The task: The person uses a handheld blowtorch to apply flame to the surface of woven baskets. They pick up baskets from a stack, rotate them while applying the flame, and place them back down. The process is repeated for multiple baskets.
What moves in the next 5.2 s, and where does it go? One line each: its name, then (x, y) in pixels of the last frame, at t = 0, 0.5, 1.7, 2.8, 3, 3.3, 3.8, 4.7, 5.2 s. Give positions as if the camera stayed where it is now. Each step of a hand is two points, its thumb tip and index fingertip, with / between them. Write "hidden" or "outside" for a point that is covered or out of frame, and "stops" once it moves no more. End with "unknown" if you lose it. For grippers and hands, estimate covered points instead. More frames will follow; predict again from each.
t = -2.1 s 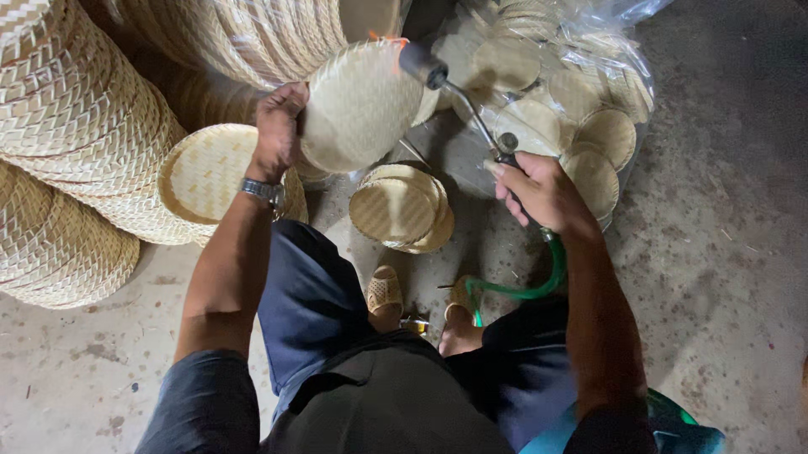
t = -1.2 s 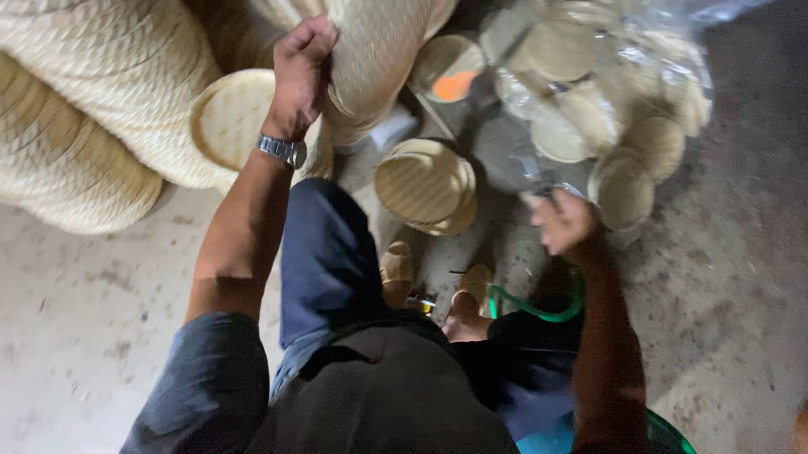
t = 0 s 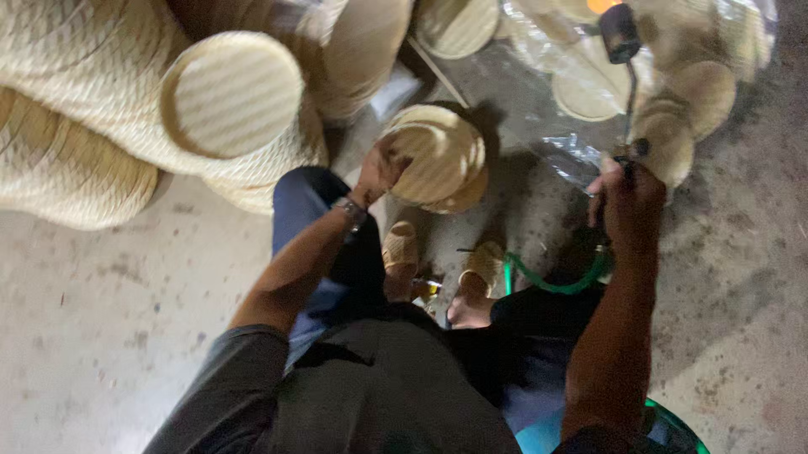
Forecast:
gas blowtorch with green hose: (630, 111) (615, 134) (555, 124) (538, 147) (572, 123) (571, 111) (531, 89) (617, 104) (624, 90)
round woven bamboo basket: (423, 161) (409, 161) (428, 21) (446, 34) (434, 34) (431, 41) (456, 71) (469, 63) (517, 135)
left hand: (409, 156)/(397, 134) (386, 182)/(383, 182) (382, 79)/(377, 63) (383, 77)/(382, 64) (371, 69)/(364, 65) (367, 70)/(362, 57) (394, 85)/(391, 72) (409, 123)/(410, 106) (416, 114)/(400, 75)
right hand: (607, 161)/(596, 189) (591, 180)/(588, 206) (546, 188)/(554, 204) (543, 205)/(553, 222) (565, 182)/(572, 203) (570, 170)/(574, 191) (534, 153)/(539, 165) (563, 150)/(572, 159) (571, 156)/(589, 164)

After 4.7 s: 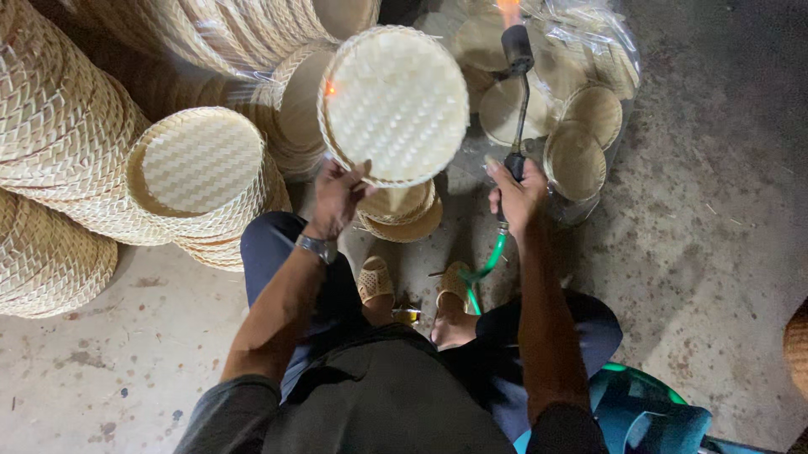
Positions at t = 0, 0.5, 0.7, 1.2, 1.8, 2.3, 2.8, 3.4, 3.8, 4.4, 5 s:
gas blowtorch with green hose: (521, 120) (521, 108) (502, 114) (443, 159) (448, 179) (470, 162) (429, 124) (509, 142) (519, 148) (449, 175) (479, 160)
round woven bamboo basket: (394, 106) (443, 153) (429, 178) (395, 109) (339, 77) (343, 79) (379, 103) (354, 97) (388, 168) (378, 140) (373, 122)
left hand: (360, 165)/(358, 152) (363, 155)/(345, 128) (373, 147)/(367, 126) (337, 120)/(342, 116) (286, 103)/(284, 97) (283, 111)/(283, 106) (318, 125)/(318, 120) (305, 118)/(305, 105) (379, 182)/(373, 173) (343, 120)/(344, 139) (314, 116)/(323, 121)
right hand: (491, 163)/(500, 169) (496, 166)/(512, 169) (493, 176)/(509, 179) (470, 205)/(472, 214) (467, 223)/(469, 229) (479, 204)/(489, 219) (453, 177)/(455, 183) (510, 191)/(515, 209) (518, 191)/(519, 202) (469, 227)/(466, 224) (480, 208)/(484, 219)

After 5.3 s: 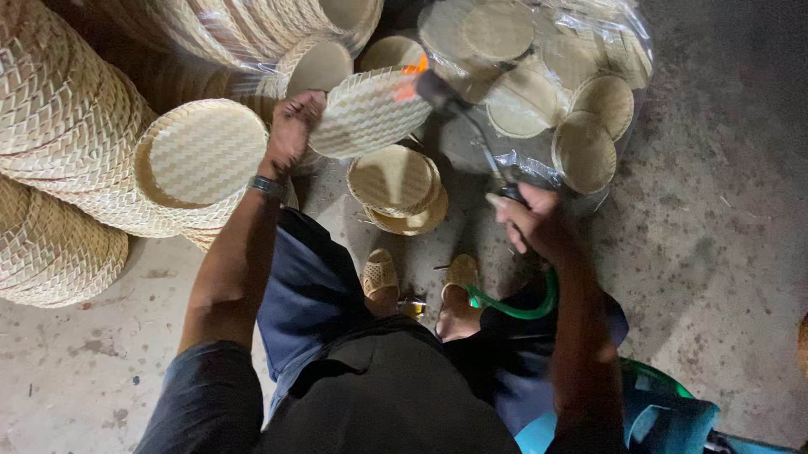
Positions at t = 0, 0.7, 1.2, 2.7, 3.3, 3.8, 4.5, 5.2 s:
gas blowtorch with green hose: (486, 149) (506, 158) (483, 141) (480, 178) (492, 151) (492, 144) (500, 154) (530, 120)
round woven bamboo basket: (370, 112) (353, 72) (392, 81) (341, 73) (348, 80) (361, 81) (368, 92) (240, 57)
left hand: (320, 100)/(329, 101) (266, 84)/(288, 69) (321, 96)/(336, 92) (276, 101)/(290, 80) (268, 91)/(282, 75) (280, 74)/(291, 68) (290, 79)/(300, 72) (267, 104)/(266, 88)
right hand: (495, 204)/(500, 216) (518, 220)/(522, 235) (492, 203)/(500, 219) (497, 225)/(507, 240) (503, 211)/(510, 226) (509, 208)/(505, 216) (510, 207)/(508, 217) (526, 180)/(529, 193)

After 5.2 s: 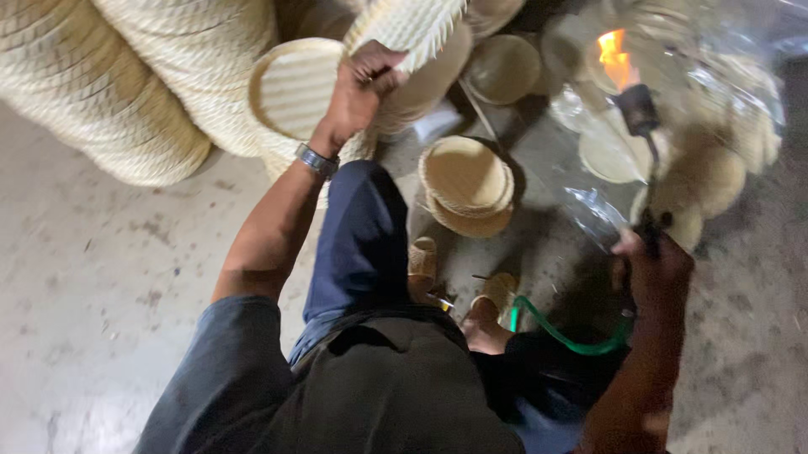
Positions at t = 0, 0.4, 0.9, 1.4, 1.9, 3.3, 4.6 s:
gas blowtorch with green hose: (653, 177) (640, 177) (684, 180) (692, 198) (686, 193) (584, 188) (602, 169)
round woven bamboo basket: (407, 25) (328, 66) (316, 86) stops
round woven bamboo basket: (463, 173) (463, 173) (463, 173) (463, 173) (460, 168) (498, 72) (498, 116)
left hand: (401, 76)/(407, 61) (349, 120)/(356, 119) (383, 139)/(379, 105) (440, 201)/(425, 191) (428, 190)/(418, 196) (432, 113)/(425, 104) (426, 112)/(428, 96)
right hand: (624, 234)/(621, 247) (616, 231)/(612, 249) (651, 233)/(647, 241) (656, 238)/(647, 251) (647, 233)/(640, 251) (572, 244)/(579, 260) (596, 225)/(595, 240)

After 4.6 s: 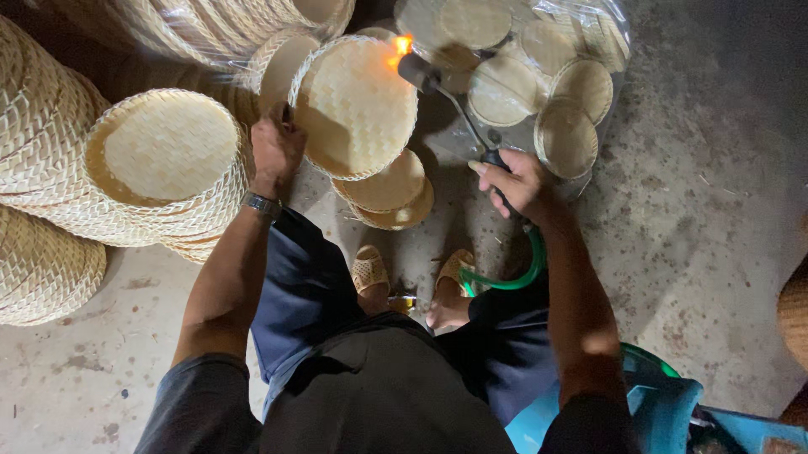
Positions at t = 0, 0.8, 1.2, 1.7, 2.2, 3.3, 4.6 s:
gas blowtorch with green hose: (463, 119) (442, 117) (445, 157) (512, 119) (501, 99) (420, 193) (455, 130)
round woven bamboo basket: (355, 107) (364, 119) (359, 104) (378, 103) (415, 142) (346, 86) (344, 84)
left hand: (297, 128)/(293, 112) (313, 129)/(309, 121) (315, 139)/(312, 129) (355, 170)/(355, 164) (361, 184)/(351, 166) (301, 119)/(302, 112) (293, 115)/(291, 107)
right hand: (480, 169)/(487, 182) (451, 167)/(459, 173) (455, 200)/(457, 206) (480, 162)/(489, 169) (471, 158)/(485, 162) (451, 231)/(441, 228) (469, 181)/(473, 195)

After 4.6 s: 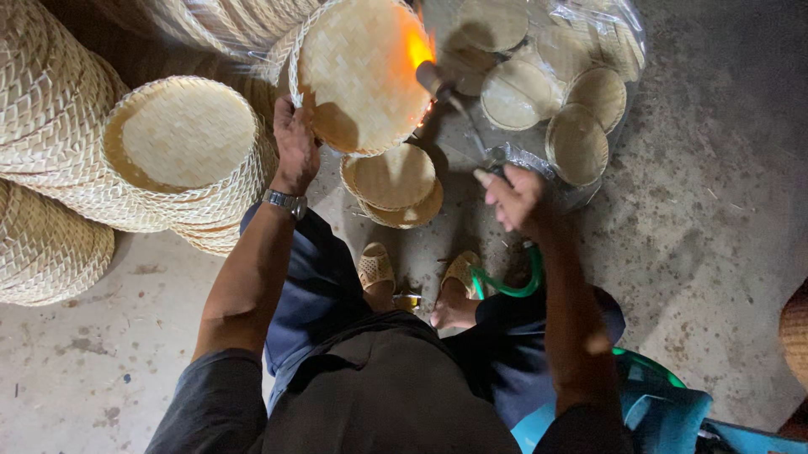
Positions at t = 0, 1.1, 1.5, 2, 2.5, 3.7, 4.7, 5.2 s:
gas blowtorch with green hose: (471, 126) (481, 149) (472, 124) (453, 135) (434, 131) (477, 170) (440, 145) (475, 116)
round woven bamboo basket: (361, 76) (355, 86) (367, 105) (383, 108) (383, 110) (378, 137) (375, 105) (367, 109)
left hand: (306, 106)/(304, 98) (286, 87)/(295, 69) (311, 90)/(315, 81) (329, 95)/(329, 75) (333, 103)/(315, 75) (358, 131)/(364, 135) (329, 110)/(340, 119) (301, 108)/(309, 112)
right hand: (482, 178)/(486, 192) (490, 187)/(500, 211) (480, 173)/(486, 195) (469, 187)/(471, 194) (452, 180)/(457, 192) (483, 209)/(488, 225) (458, 199)/(458, 209) (498, 170)/(506, 194)

